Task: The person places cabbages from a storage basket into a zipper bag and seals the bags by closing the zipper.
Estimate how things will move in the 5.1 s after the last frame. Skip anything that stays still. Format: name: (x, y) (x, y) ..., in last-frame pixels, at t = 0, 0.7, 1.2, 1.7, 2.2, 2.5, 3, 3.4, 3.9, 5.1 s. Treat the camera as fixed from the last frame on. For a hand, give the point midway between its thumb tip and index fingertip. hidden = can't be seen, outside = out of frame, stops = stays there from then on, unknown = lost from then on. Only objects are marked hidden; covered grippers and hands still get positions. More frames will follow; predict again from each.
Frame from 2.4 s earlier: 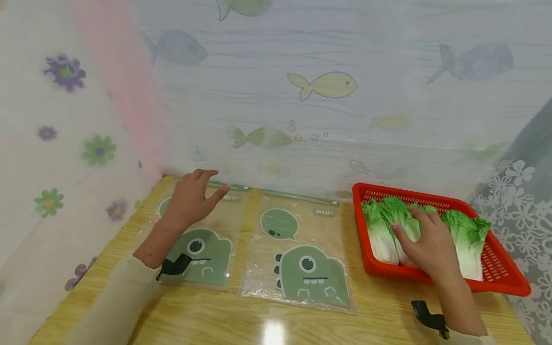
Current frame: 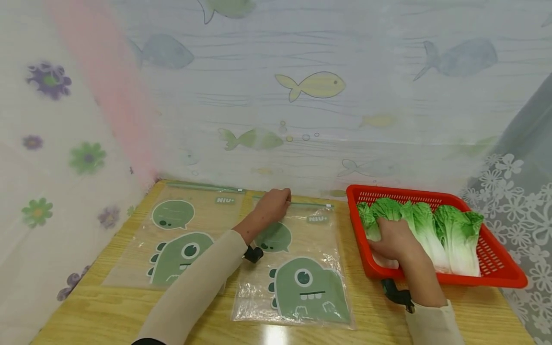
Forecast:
clear zipper bag with green monster print: (293, 261) (290, 261) (289, 252) (292, 250) (289, 258) (286, 258) (284, 264) (285, 267) (281, 256) (288, 242)
green and white cabbage: (373, 232) (378, 233) (379, 226) (378, 218) (385, 217) (390, 205) (374, 188) (364, 172) (359, 190) hidden
left hand: (288, 202) (291, 198) (289, 192) (278, 183) (283, 186) (281, 185) (289, 193) (300, 200) (293, 193) (299, 185)
right hand: (370, 235) (378, 229) (384, 220) (386, 208) (399, 207) (407, 205) (387, 192) (347, 181) (324, 200) unknown

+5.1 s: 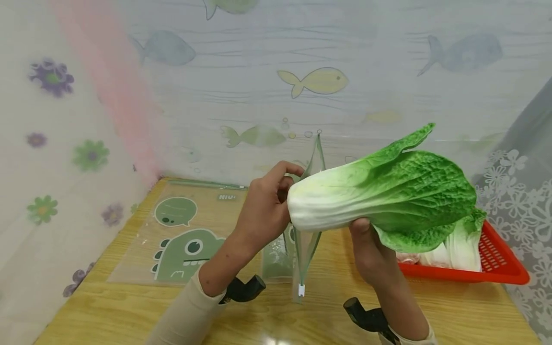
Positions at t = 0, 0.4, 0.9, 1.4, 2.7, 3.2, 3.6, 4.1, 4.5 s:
clear zipper bag with green monster print: (293, 240) (296, 231) (295, 231) (292, 208) (297, 222) (302, 229) (296, 232) (292, 238) (279, 227)
green and white cabbage: hidden (375, 194) (338, 186) hidden (315, 222) (322, 216) (319, 224) (311, 236) (292, 227)
left hand: (304, 182) (292, 176) (293, 176) (281, 182) (297, 183) (308, 192) (309, 190) (290, 175) (272, 164)

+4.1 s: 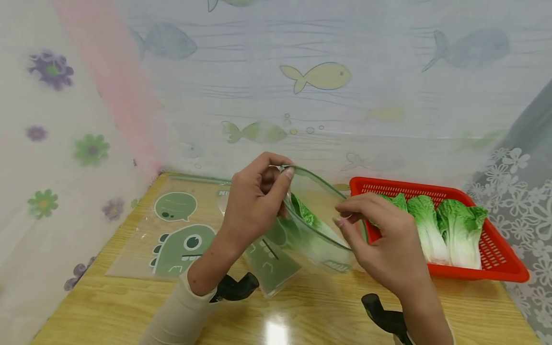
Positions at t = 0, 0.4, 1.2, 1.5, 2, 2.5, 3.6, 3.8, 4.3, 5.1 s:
clear zipper bag with green monster print: (293, 234) (280, 223) (286, 227) (281, 223) (282, 220) (281, 222) (281, 231) (281, 234) (283, 242) (270, 229)
green and white cabbage: (312, 232) (293, 223) (289, 221) (291, 223) (292, 220) (292, 222) hidden hidden hidden hidden
green and white cabbage: (395, 213) (395, 213) (391, 219) (395, 199) (402, 182) (393, 176) (338, 212) (336, 207) (325, 219) (316, 222)
left hand: (292, 171) (274, 160) (271, 156) (275, 158) (280, 160) (287, 166) (299, 172) (299, 172) (310, 183) (313, 184)
right hand: (335, 215) (390, 199) (392, 233) (402, 208) (386, 198) (351, 205) (324, 218) (326, 215) (322, 224) (308, 218)

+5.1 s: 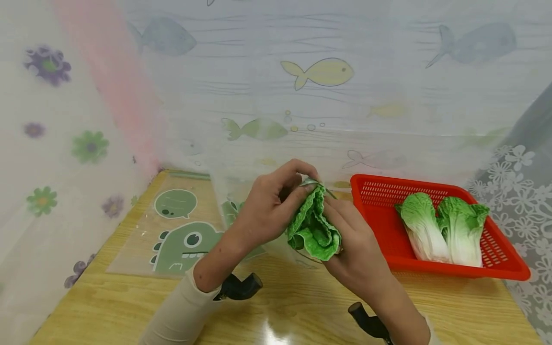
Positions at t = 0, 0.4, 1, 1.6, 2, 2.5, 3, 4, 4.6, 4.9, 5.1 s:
clear zipper bag with green monster print: (269, 228) (284, 229) (299, 241) (301, 251) (292, 245) (307, 251) (307, 248) (300, 240) (289, 234) (292, 237) (294, 239)
green and white cabbage: (313, 225) (318, 228) (316, 239) (324, 233) (315, 228) (329, 232) (313, 221) (317, 233) (306, 240) (305, 242) (299, 235)
left hand: (313, 183) (322, 198) (327, 205) (326, 200) (319, 193) (332, 206) (310, 186) (323, 199) (321, 201) (320, 202) (309, 188)
right hand: (308, 217) (325, 222) (328, 225) (323, 227) (312, 223) (329, 231) (314, 216) (312, 217) (303, 224) (305, 224) (301, 221)

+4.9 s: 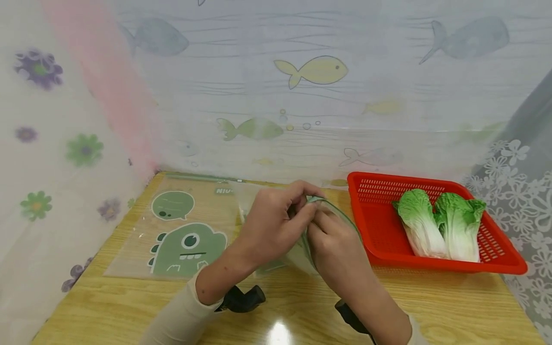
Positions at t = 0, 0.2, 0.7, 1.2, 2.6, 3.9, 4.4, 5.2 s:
clear zipper bag with green monster print: (289, 237) (291, 239) (302, 225) (312, 226) (301, 211) (295, 204) (291, 212) (289, 239)
green and white cabbage: hidden hidden (300, 248) (327, 239) (316, 227) (311, 221) (308, 229) (307, 254)
green and white cabbage: (302, 241) (296, 234) (299, 202) (300, 203) (289, 193) (283, 186) (277, 192) (255, 218)
left hand: (316, 201) (305, 187) (264, 160) (249, 182) (251, 168) (235, 156) (247, 150) (330, 199)
right hand: (302, 224) (298, 220) (343, 232) (373, 201) (361, 189) (367, 184) (354, 188) (329, 204)

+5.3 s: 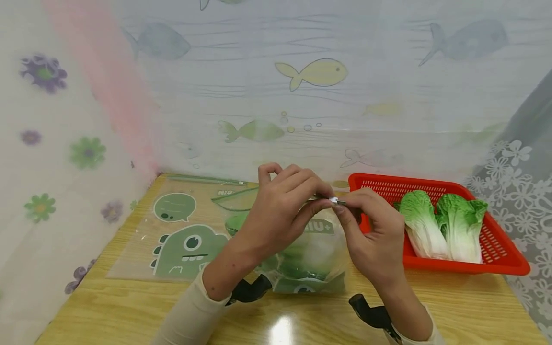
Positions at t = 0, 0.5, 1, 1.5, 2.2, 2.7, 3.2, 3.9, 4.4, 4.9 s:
clear zipper bag with green monster print: (292, 241) (305, 250) (311, 237) (311, 232) (312, 239) (308, 239) (297, 230) (297, 239) stops
green and white cabbage: (308, 255) (325, 260) (332, 251) (337, 244) (342, 250) (333, 249) (314, 220) (313, 227) stops
green and white cabbage: (256, 223) (276, 222) (296, 220) (293, 209) (299, 210) (296, 203) (281, 187) (289, 201) stops
left hand: (330, 201) (327, 201) (300, 190) (253, 178) (238, 170) (266, 204) (260, 185) (265, 199) (266, 203) (265, 208)
right hand: (330, 205) (344, 203) (370, 195) (392, 186) (390, 184) (377, 182) (337, 189) (328, 212) stops

